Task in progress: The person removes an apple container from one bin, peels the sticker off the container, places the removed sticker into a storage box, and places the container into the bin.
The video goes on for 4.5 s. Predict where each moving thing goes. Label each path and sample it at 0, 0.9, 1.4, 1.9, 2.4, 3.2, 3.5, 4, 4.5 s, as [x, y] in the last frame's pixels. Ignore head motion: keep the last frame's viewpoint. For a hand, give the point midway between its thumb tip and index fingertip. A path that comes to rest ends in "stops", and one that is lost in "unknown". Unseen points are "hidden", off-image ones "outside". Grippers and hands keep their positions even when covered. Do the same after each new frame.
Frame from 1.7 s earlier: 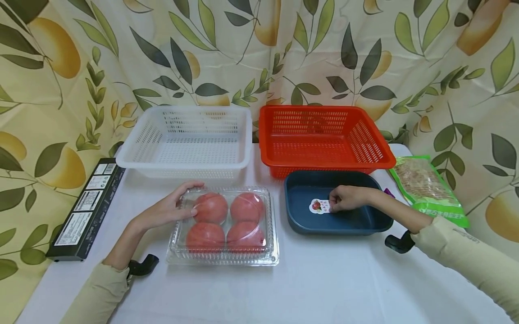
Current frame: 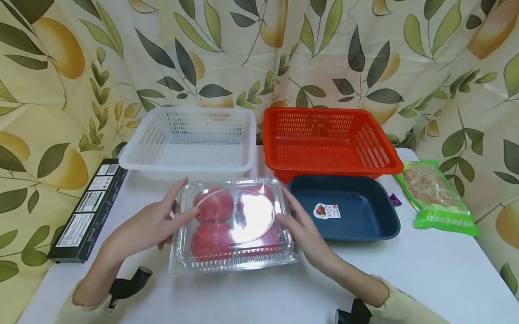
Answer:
clear plastic container of red fruit: [234, 223] [247, 191] [243, 186] [235, 176] [210, 123] [198, 141] stops
left hand: [205, 194] [205, 185] [202, 183] [192, 171] [176, 109] [173, 129] [174, 135] [184, 119] [231, 173]
right hand: [289, 199] [305, 182] [295, 176] [290, 158] [263, 111] [232, 131] [231, 135] [249, 114] [285, 160]

